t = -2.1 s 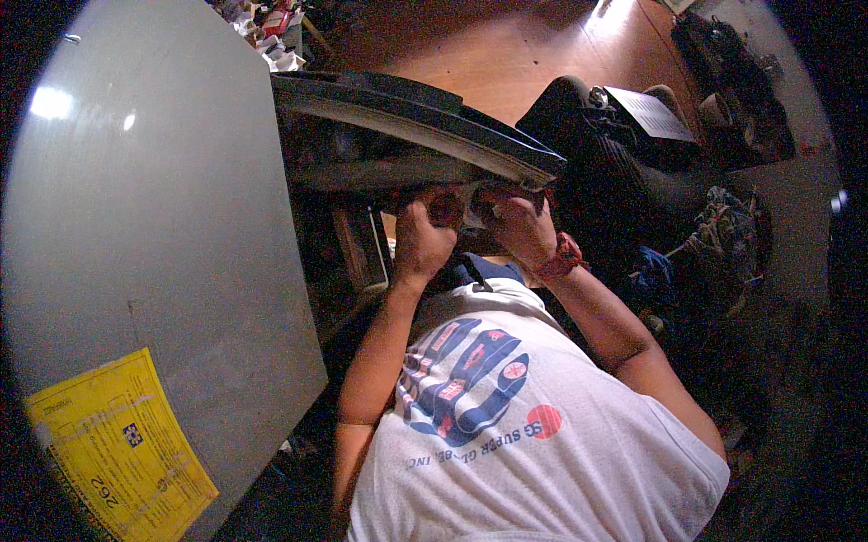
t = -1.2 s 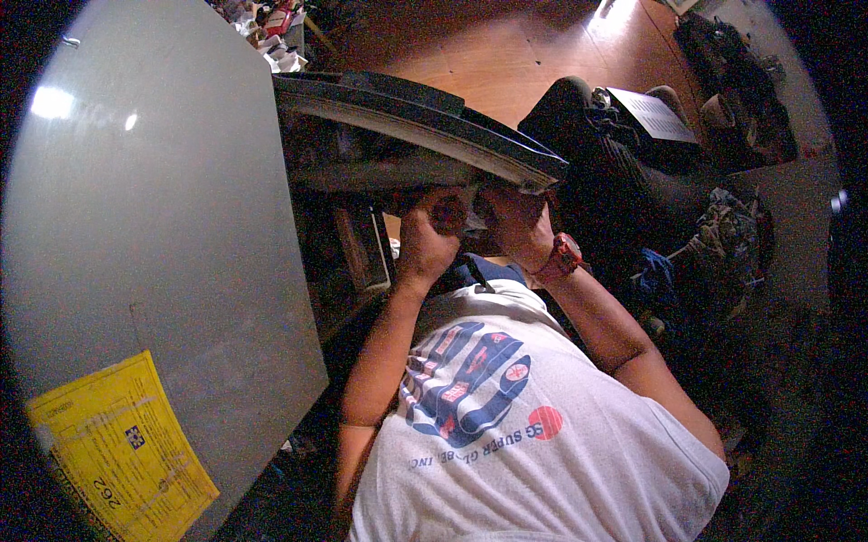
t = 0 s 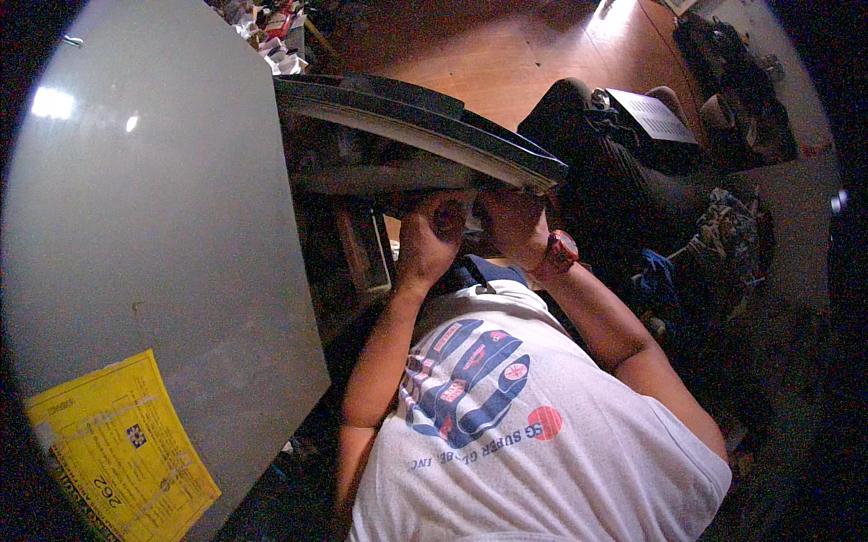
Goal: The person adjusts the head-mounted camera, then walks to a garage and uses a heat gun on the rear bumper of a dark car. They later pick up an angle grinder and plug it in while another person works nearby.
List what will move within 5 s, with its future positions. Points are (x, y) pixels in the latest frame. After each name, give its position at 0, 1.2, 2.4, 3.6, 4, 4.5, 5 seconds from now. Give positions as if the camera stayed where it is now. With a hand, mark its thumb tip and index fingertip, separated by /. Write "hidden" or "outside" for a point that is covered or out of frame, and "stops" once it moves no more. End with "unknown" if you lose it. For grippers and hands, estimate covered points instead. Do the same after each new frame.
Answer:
left hand: (462, 212)/(459, 197) (437, 230)/(447, 235) (422, 211)/(445, 215) (425, 206)/(433, 207) (396, 200)/(426, 200) (377, 200)/(423, 199) (386, 239)/(402, 239)
right hand: (476, 208)/(478, 194) (487, 231)/(484, 218) (461, 241)/(460, 232) (468, 210)/(466, 199) (476, 222)/(470, 207) (478, 229)/(474, 213) (532, 152)/(530, 141)

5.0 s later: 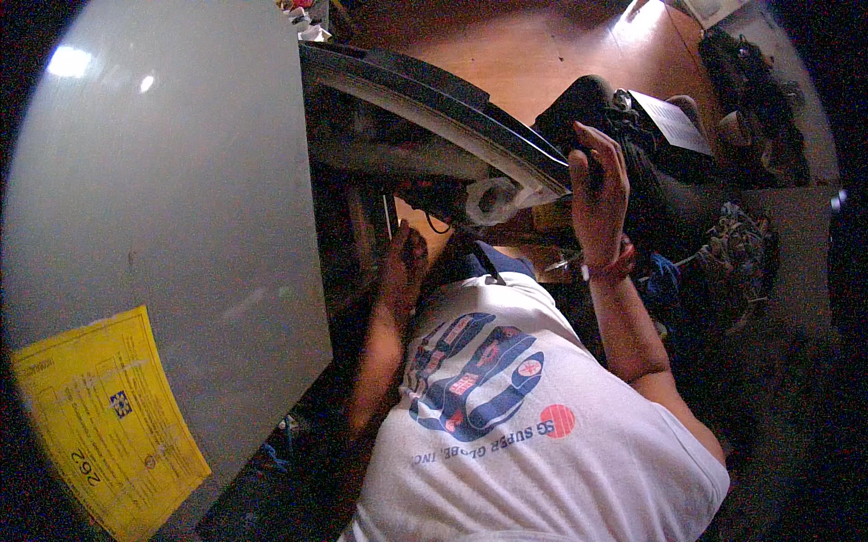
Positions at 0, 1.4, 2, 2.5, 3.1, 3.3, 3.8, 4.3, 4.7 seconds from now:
gray refrigerator door: (438, 106) (346, 200) (327, 181) hidden hidden hidden hidden hidden hidden
left hand: (408, 232)/(423, 232) (389, 316)/(396, 329) (389, 179)/(394, 187) (423, 8)/(426, 12) outside outside outside outside outside
right hand: (572, 155)/(570, 144) (392, 281)/(351, 260) (539, 16)/(534, 14) (588, 150)/(592, 164) (644, 19)/(649, 27) (665, 13)/(670, 18) (663, 47)/(664, 56) (722, 40)/(726, 46) (704, 20)/(706, 26)

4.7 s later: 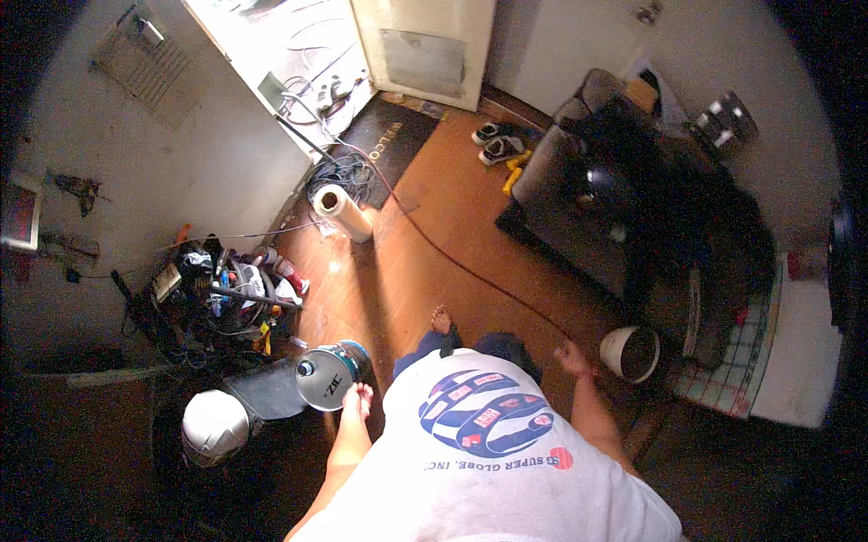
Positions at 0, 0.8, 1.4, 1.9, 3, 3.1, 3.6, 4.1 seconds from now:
left hand: (354, 380)/(359, 384) (290, 112)/(297, 115) outside (173, 9)/(169, 17) (189, 19)/(190, 33) (191, 21)/(192, 34) (195, 33)/(198, 43) (176, 5)/(189, 11)
right hand: (557, 352)/(564, 343) (487, 79)/(493, 79) (378, 48)/(381, 49) (333, 35)/(336, 37) (276, 38)/(276, 40) (279, 38)/(279, 39) (296, 28)/(297, 28) (294, 31)/(296, 33)

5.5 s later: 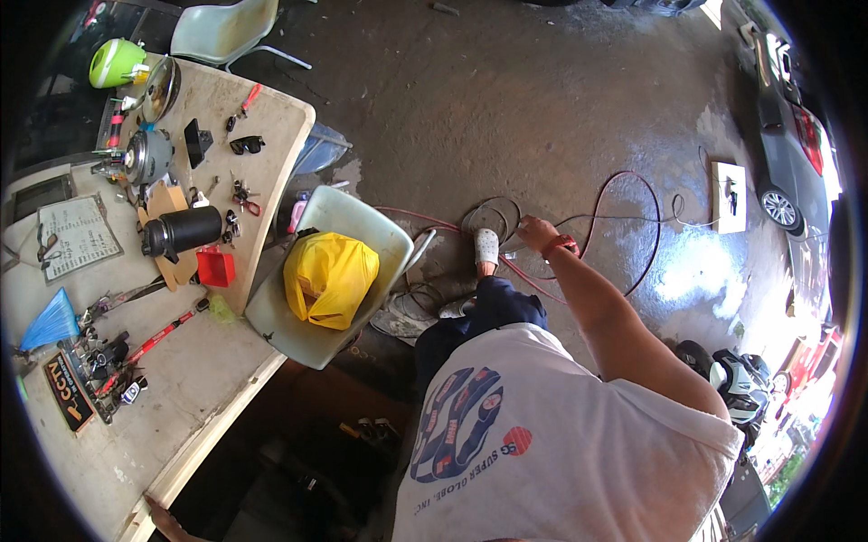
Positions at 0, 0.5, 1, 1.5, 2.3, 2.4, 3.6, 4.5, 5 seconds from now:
left hand: (153, 497)/(174, 508) (143, 492)/(164, 508) (142, 483)/(161, 492) (350, 263)/(354, 274) outside outside outside outside (716, 20)/(716, 26)
right hand: (520, 233)/(520, 229) (503, 253)/(504, 246) (532, 232)/(532, 227) (586, 261)/(586, 258) (616, 129)/(621, 127) (614, 133)/(619, 131) (594, 153)/(597, 156) (628, 190)/(627, 202) (716, 150)/(714, 158)

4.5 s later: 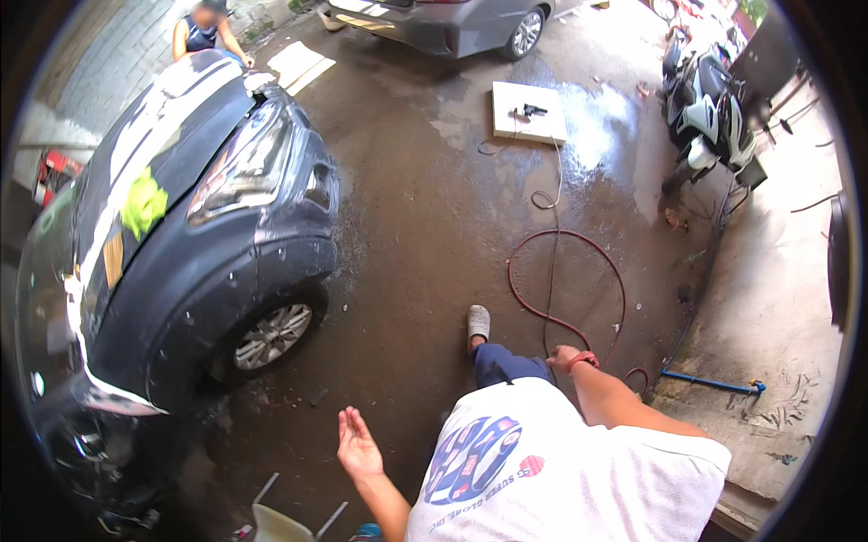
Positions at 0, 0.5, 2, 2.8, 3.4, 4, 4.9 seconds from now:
dark gray corded heat gun: (533, 110) (533, 110) (533, 110) (529, 111) (567, 31) outside outside
left hand: (341, 424)/(343, 410) (359, 206)/(366, 200) (479, 23)/(483, 29) (492, 74)/(493, 79) (509, 25)/(511, 27) outside/(481, 6) outside
right hand: (547, 359)/(555, 352) (517, 218)/(523, 215) (519, 66)/(526, 75) (525, 119)/(535, 124) (560, 40)/(562, 45) outside (477, 31)/(485, 46)

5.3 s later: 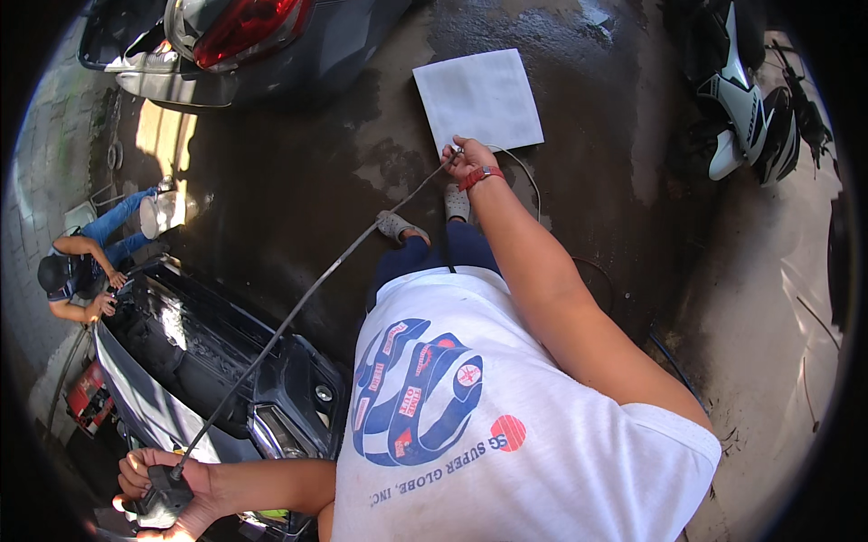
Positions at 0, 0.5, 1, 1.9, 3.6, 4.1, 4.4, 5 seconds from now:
dark gray corded heat gun: (160, 499) (133, 505) (90, 432) (29, 252) hidden (67, 114) (79, 101) (73, 125)
white power strip: (456, 149) (425, 172) (337, 167) (259, 134) (192, 110) stops
right hand: (451, 138)/(449, 142) (392, 184)/(383, 180) (237, 149)/(239, 147) (185, 106)/(183, 109) (153, 103)/(150, 105) (123, 107)/(133, 103) (71, 120)/(78, 103) (69, 123)/(70, 118)

